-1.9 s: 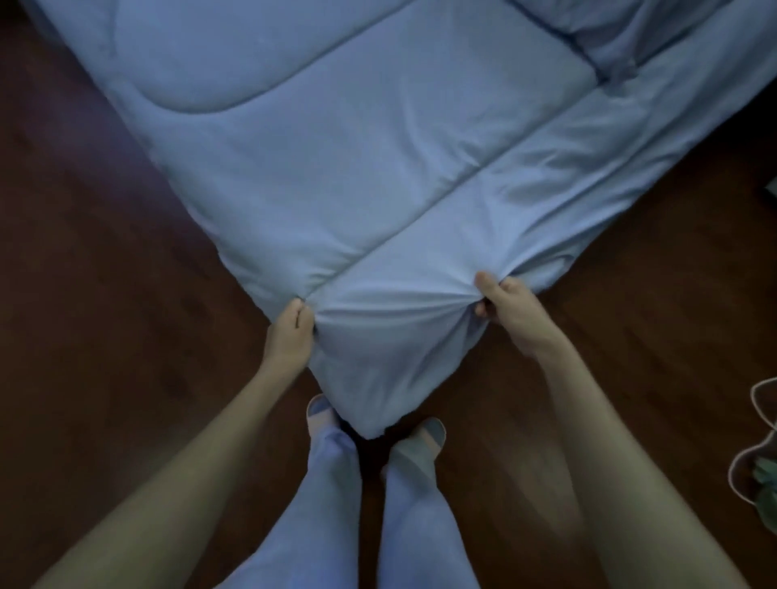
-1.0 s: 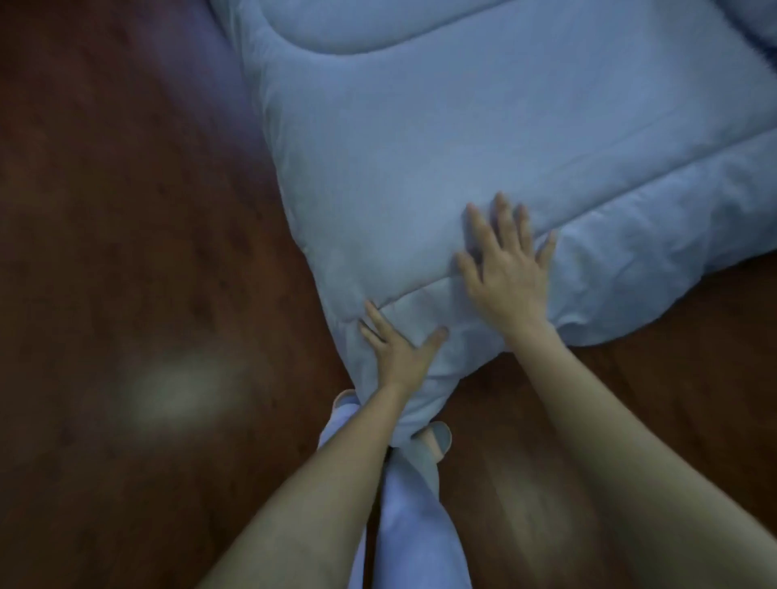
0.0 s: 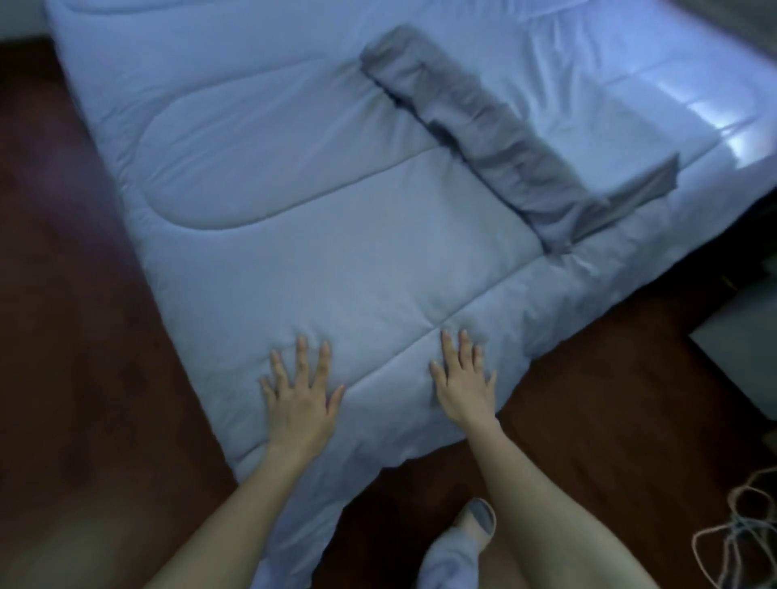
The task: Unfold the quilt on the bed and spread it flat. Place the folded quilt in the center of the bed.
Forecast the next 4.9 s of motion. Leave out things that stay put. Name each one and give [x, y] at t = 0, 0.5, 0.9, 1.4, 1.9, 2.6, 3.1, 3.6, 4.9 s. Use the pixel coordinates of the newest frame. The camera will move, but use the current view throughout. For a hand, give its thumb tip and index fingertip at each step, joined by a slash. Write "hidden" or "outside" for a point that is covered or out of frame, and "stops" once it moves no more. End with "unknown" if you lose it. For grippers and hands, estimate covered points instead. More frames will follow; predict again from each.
lavender pillow: [528, 128] [528, 128] [528, 128] [528, 134] [529, 136] [602, 121] [609, 110] [609, 110] [558, 148]
left hand: [347, 390]/[326, 357] [512, 355]/[490, 328] [536, 237]/[510, 229] [567, 163]/[521, 173] [587, 140]/[530, 169] [637, 162]/[579, 176] [640, 155]/[613, 140] [584, 99]/[556, 86] [523, 99]/[502, 115]
right hand: [442, 360]/[456, 332] [622, 325]/[618, 307] [676, 252]/[666, 242] [668, 153]/[661, 145] [632, 112]/[621, 117] [702, 113]/[659, 123] [663, 100]/[645, 84] [604, 98]/[581, 85] [617, 68]/[604, 86]

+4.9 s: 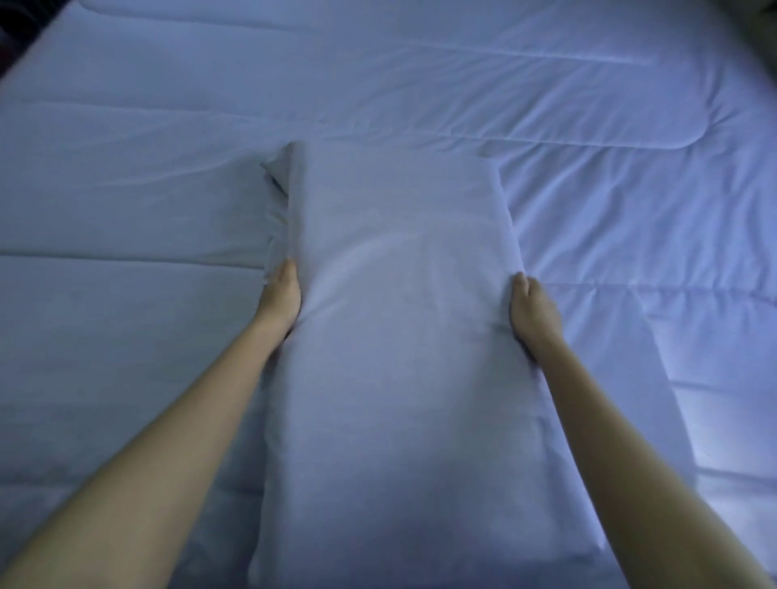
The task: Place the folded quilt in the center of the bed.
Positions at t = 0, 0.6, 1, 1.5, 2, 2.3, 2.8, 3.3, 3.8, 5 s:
lavender pillow: [407, 334] [400, 317] [400, 317] [400, 317] [400, 317] [400, 317] [400, 317] [400, 317] [400, 317] [412, 336]
left hand: [290, 257]/[292, 260] [394, 461]/[370, 407] [402, 440]/[379, 386] [396, 318]/[378, 275] [393, 222]/[381, 190] [386, 198]/[382, 170] [377, 199]/[364, 164] [381, 328]/[362, 291] [352, 442]/[319, 389] [389, 429]/[389, 426]
right hand: [522, 275]/[515, 288] [486, 401]/[497, 348] [459, 415]/[472, 369] [448, 306]/[464, 268] [448, 215]/[451, 189] [432, 195]/[434, 173] [435, 204]/[444, 170] [461, 327]/[474, 289] [476, 429]/[490, 377] [592, 430]/[569, 413]

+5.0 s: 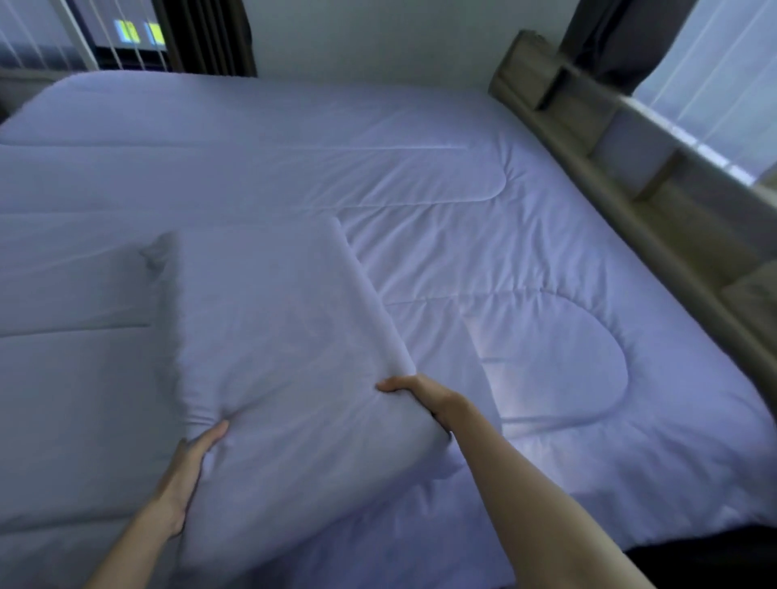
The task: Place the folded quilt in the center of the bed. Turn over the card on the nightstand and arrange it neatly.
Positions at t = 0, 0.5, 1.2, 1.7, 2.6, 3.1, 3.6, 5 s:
lavender pillow: [291, 370] [442, 340] [751, 242] [759, 272] outside stops
left hand: [226, 426]/[239, 433] [447, 395]/[464, 402] [679, 285]/[695, 300] [704, 316]/[684, 337] [676, 477]/[680, 457] outside outside outside
right hand: [377, 390]/[375, 387] [573, 325]/[560, 314] outside outside outside outside outside unknown

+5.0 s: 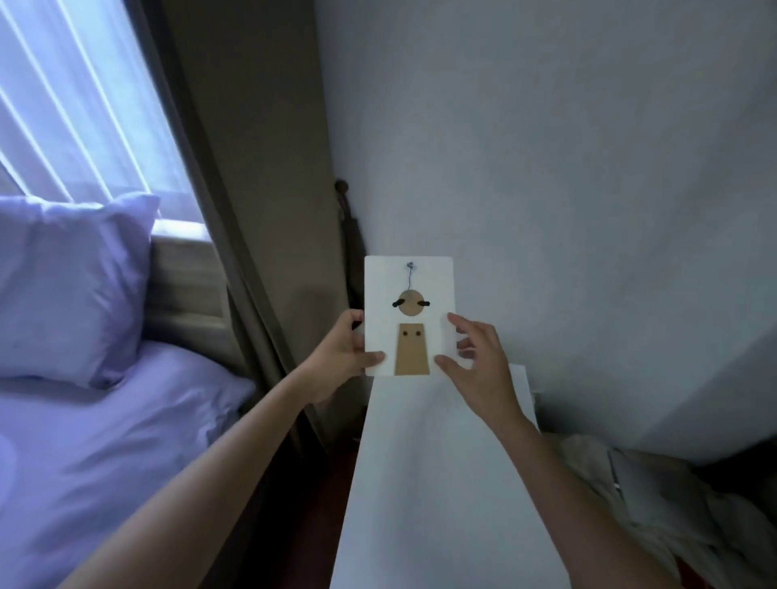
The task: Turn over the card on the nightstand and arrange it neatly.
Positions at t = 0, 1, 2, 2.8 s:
white illustrated card: [410, 316] [436, 285] [444, 300] [437, 387]
left hand: [381, 357]/[374, 325] [409, 326]/[411, 293] [401, 306]/[397, 271] [413, 418]/[406, 374]
right hand: [434, 357]/[448, 314] [453, 268]/[446, 255] [488, 269]/[478, 243] [464, 386]/[459, 349]

